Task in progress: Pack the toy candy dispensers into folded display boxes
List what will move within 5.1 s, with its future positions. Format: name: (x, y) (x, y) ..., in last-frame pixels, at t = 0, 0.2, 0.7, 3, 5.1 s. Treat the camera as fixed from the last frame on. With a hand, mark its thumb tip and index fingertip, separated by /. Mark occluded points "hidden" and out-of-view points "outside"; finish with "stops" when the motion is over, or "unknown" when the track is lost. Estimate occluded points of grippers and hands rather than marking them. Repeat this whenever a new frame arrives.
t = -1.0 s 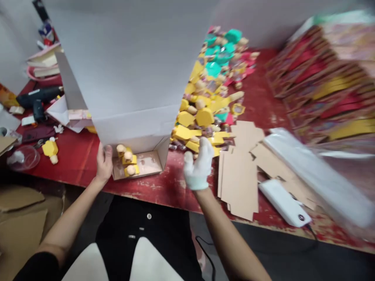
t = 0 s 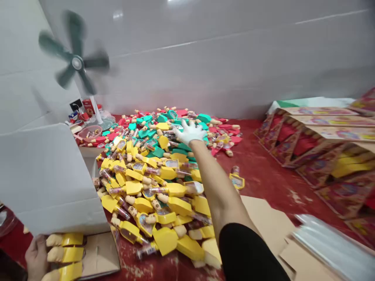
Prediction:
white cardboard display box: (56, 207) (59, 204) (59, 195) stops
green toy candy dispenser: hidden (186, 148) (182, 179) (92, 240) (92, 240)
left hand: (46, 232)/(47, 240) (46, 234)/(45, 243) (20, 238)/(35, 227) outside/(116, 274) outside/(125, 278)
right hand: (172, 130)/(177, 127) (174, 149)/(181, 143) (172, 174)/(175, 163) unknown

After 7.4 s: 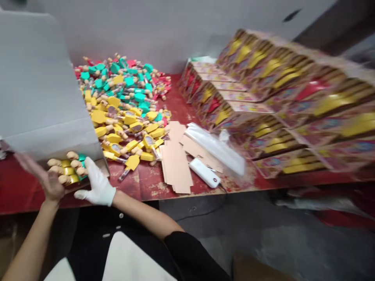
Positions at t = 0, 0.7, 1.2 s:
white cardboard display box: (50, 113) (33, 129) (18, 123)
green toy candy dispenser: (84, 173) (76, 176) (76, 176)
left hand: (55, 176)/(24, 150) (23, 167)/(32, 170) (38, 180)/(37, 185)
right hand: (74, 196)/(88, 158) (137, 168)/(137, 161) (131, 132)/(134, 123)

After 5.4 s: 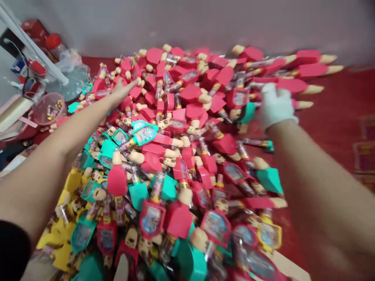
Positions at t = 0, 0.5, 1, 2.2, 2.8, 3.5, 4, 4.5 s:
white cardboard display box: hidden hidden outside outside outside outside outside (17, 280)
bunch of red toy candy dispensers: (202, 86) (177, 126) (143, 181) (110, 270) (110, 270) (110, 270) (110, 270) hidden

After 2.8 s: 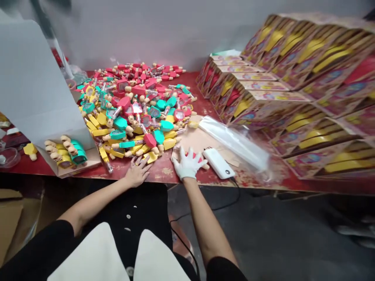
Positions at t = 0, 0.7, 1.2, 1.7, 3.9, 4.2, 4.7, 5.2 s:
white cardboard display box: (44, 109) (44, 109) (44, 109) (68, 131) (68, 134) stops
red toy candy dispenser: (198, 160) (204, 154) (129, 184) (89, 149) stops
red toy candy dispenser: hidden hidden hidden hidden (124, 165) (104, 155) (95, 157) (97, 156)
left hand: (150, 172)/(153, 163) (120, 198)/(126, 188) (130, 188)/(129, 177) (47, 150)/(48, 143) (116, 179)/(113, 169) (112, 179)/(109, 169) (109, 179)/(109, 170) (108, 175)/(108, 167)
right hand: (173, 155)/(182, 146) (199, 156)/(204, 150) (126, 192)/(128, 176) (88, 152)/(94, 148) (122, 162)/(131, 153) (106, 157)/(107, 150) (96, 161)/(90, 156) (125, 101)/(129, 100)

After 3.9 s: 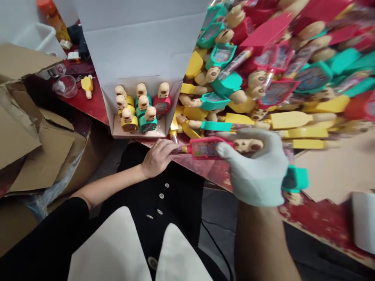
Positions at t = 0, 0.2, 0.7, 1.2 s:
red toy candy dispenser: (210, 148) (186, 119) (159, 116) (162, 115)
red toy candy dispenser: (264, 35) (264, 35) (264, 35) (276, 34)
left hand: (178, 157)/(178, 143) (164, 152)/(164, 138) (159, 149)/(163, 139) (168, 147)/(172, 137)
right hand: (218, 145)/(245, 136) (190, 124)/(202, 113) (159, 122)/(153, 112) (297, 2)/(298, 7)

